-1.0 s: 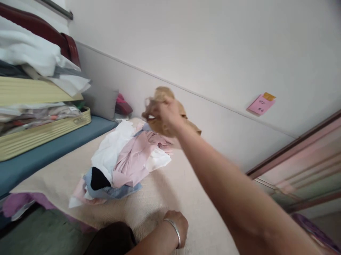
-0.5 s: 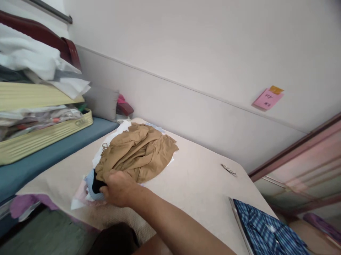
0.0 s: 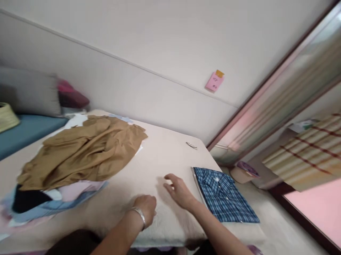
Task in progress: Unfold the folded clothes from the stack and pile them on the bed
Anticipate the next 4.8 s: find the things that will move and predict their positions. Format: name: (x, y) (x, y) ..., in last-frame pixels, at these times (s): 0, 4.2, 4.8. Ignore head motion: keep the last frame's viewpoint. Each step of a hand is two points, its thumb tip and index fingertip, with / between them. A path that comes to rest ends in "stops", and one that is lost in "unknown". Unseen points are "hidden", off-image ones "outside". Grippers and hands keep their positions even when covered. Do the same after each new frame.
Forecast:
left hand: (155, 213)/(154, 209) (160, 217)/(158, 206) (160, 206)/(154, 203)
right hand: (167, 184)/(164, 179) (158, 187)/(156, 194) (171, 190)/(171, 185)

